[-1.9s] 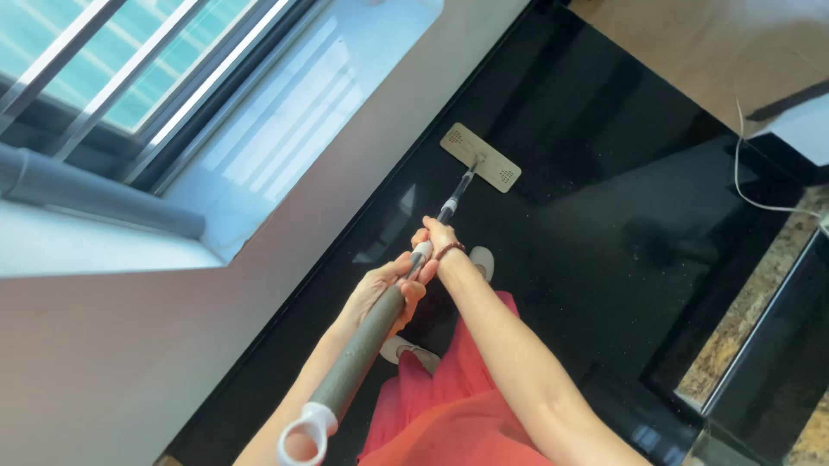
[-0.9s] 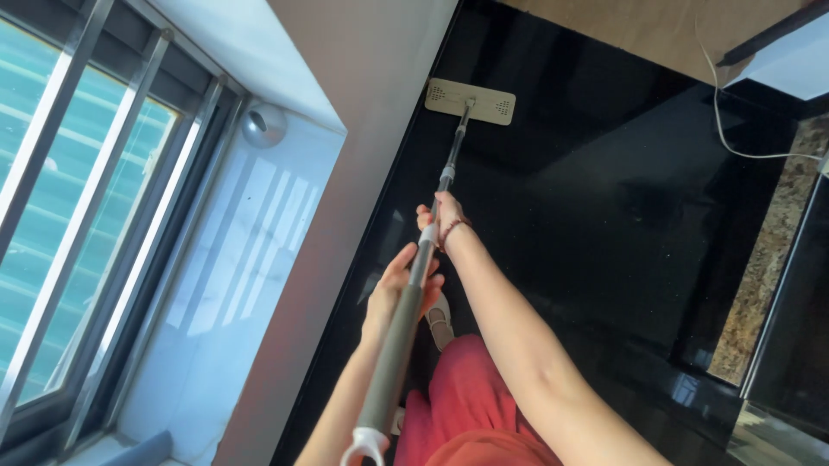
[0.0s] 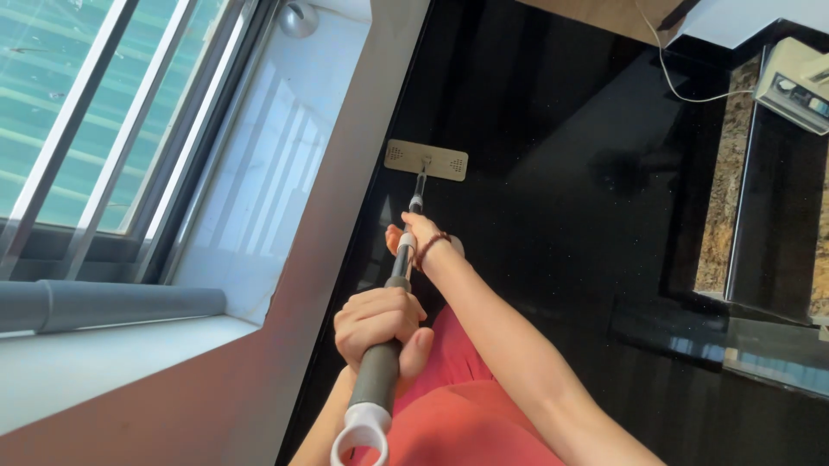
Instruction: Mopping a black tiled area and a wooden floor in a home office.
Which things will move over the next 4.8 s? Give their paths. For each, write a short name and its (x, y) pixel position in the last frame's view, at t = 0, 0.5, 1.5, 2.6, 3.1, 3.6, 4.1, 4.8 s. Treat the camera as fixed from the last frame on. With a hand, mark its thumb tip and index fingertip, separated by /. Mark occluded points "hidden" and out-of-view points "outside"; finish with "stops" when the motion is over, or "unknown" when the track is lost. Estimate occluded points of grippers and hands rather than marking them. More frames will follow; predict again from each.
flat mop with long handle: (414, 208) (418, 138) (449, 89) (516, 76) (530, 97) (576, 230) (598, 156) (634, 52)
left hand: (431, 325)/(406, 340) (432, 224)/(409, 231) (467, 137)/(451, 148) (554, 128)/(541, 132) (574, 169)/(561, 174) (690, 386)/(648, 382) (674, 266)/(646, 265) (682, 107)/(668, 106)
right hand: (403, 212)/(398, 222) (412, 156)/(416, 166) (444, 117)/(453, 116) (502, 108)/(506, 114) (512, 121)/(516, 127) (556, 228)/(564, 247) (564, 177)/(576, 185) (592, 87)/(599, 93)

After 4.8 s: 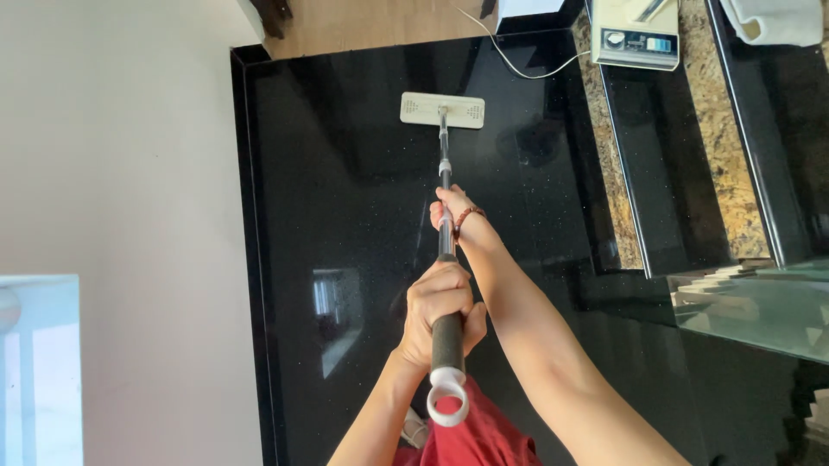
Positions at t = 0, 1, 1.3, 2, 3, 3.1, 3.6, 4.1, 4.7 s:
flat mop with long handle: (446, 183) (531, 268) (522, 202) (520, 172) (628, 275) (638, 252) (643, 128) (648, 128) (672, 148)
left hand: (479, 309)/(461, 318) (663, 465)/(620, 465) (601, 363)/(577, 368) (580, 308)/(561, 309) outside outside (809, 278)/(792, 273) outside/(818, 267) outside
right hand: (437, 186)/(446, 190) (504, 258)/(520, 274) (500, 210)/(512, 213) (501, 180)/(505, 185) (579, 255)/(592, 275) (586, 240)/(599, 258) (594, 153)/(604, 159) (597, 150)/(609, 151) (617, 167)/(636, 177)

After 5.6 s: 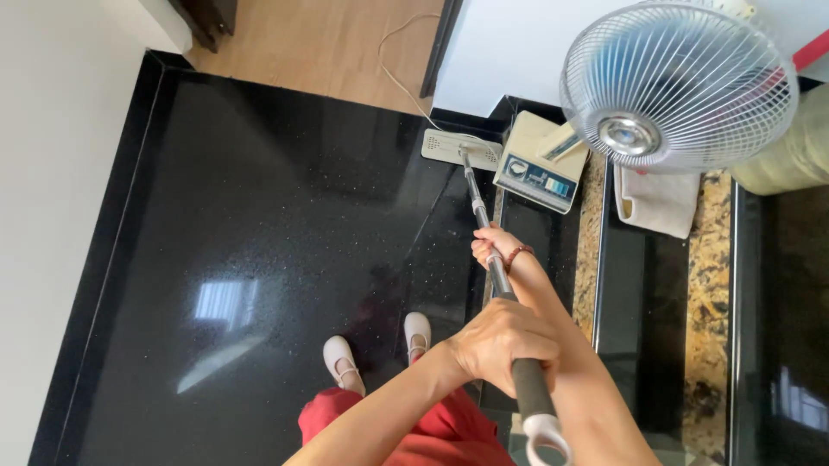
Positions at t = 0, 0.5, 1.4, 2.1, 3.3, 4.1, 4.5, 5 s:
flat mop with long handle: (482, 220) (503, 185) (466, 252) (429, 224) (349, 251) (345, 214) (292, 281) (246, 231)
left hand: (544, 385)/(538, 374) (582, 304)/(563, 300) (569, 395)/(538, 406) (476, 353)/(457, 366) (362, 382)/(344, 403) (393, 331)/(376, 340) (356, 416)/(332, 437) (328, 329)/(312, 326)
right hand: (473, 231)/(487, 240) (479, 199)/(490, 206) (443, 247)/(459, 252) (418, 223)/(431, 227) (351, 245)/(360, 257) (351, 215)/(359, 210) (313, 272)/(327, 272) (282, 229)/(293, 227)

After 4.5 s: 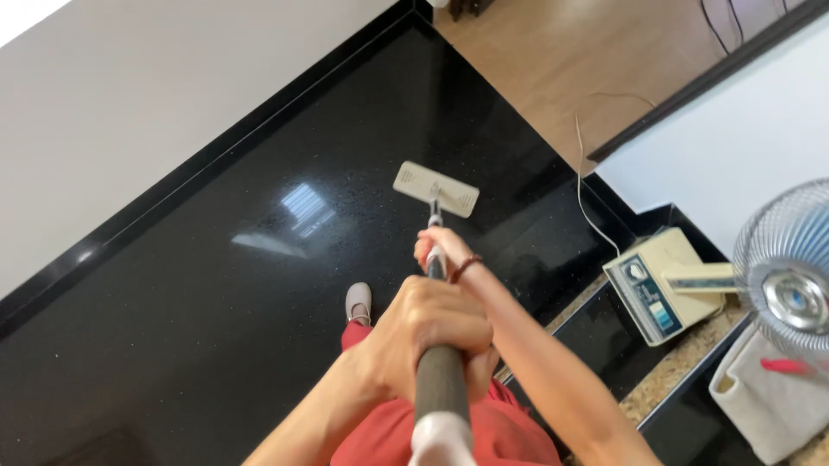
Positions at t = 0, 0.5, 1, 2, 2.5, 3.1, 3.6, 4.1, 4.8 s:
flat mop with long handle: (434, 224) (415, 161) (385, 128) (353, 78) (317, 119) (321, 103) (343, 150) (341, 96) (419, 207)
left hand: (478, 363)/(452, 361) (463, 281)/(453, 269) (421, 186)/(404, 180) (392, 124)/(377, 121) (356, 156)/(333, 159) (366, 175)/(362, 162) (385, 252)/(373, 240) (375, 171)/(358, 164) (442, 360)/(426, 344)
right hand: (419, 231)/(430, 240) (415, 181)/(424, 187) (393, 148)/(404, 160) (369, 108)/(367, 120) (332, 158)/(344, 165) (343, 132)/(352, 141) (357, 179)/(371, 188) (356, 119)/(364, 131) (427, 228)/(436, 244)

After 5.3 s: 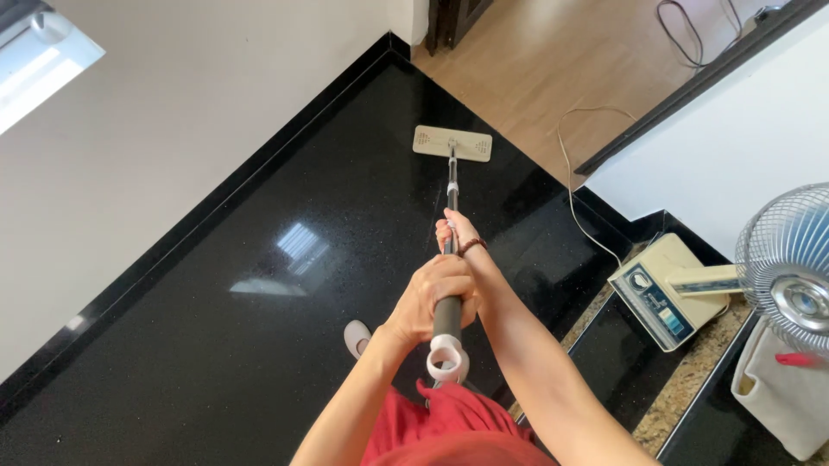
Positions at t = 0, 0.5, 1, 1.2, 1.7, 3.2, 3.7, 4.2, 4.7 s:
flat mop with long handle: (452, 202) (525, 304) (548, 274) (526, 230) (445, 174) (410, 120) (411, 120) (428, 130) (447, 133)
left hand: (475, 303)/(463, 301) outside (570, 448)/(559, 430) (533, 356)/(523, 343) (431, 286)/(427, 272) (395, 200)/(380, 190) (391, 190)/(371, 179) (409, 224)/(393, 214) (420, 210)/(404, 198)
right hand: (445, 205)/(449, 222) (508, 295)/(518, 314) (518, 277)/(527, 291) (503, 238)/(515, 252) (435, 203)/(437, 212) (401, 155)/(405, 161) (411, 146)/(416, 162) (419, 158)/(429, 172) (440, 160)/(443, 176)

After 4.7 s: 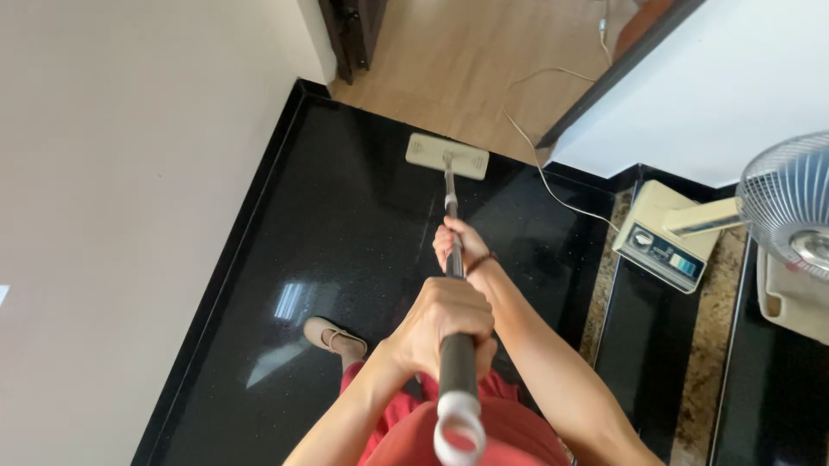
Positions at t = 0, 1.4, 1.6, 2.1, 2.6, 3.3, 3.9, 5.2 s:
flat mop with long handle: (452, 211) (370, 248) (345, 246) (352, 167) (248, 219) (249, 183) (276, 140) (327, 171)
left hand: (485, 352)/(463, 346) (387, 421)/(377, 420) (364, 415)/(344, 418) (365, 281)/(345, 283) (219, 364)/(205, 361) (207, 313)/(186, 304) (218, 267)/(199, 255) (253, 296)/(238, 280)
right hand: (443, 215)/(453, 231) (368, 257)/(384, 264) (348, 262)/(364, 268) (359, 180)/(370, 188) (270, 238)/(287, 241) (273, 202)/(291, 208) (298, 167)/(311, 177) (347, 194)/(357, 205)

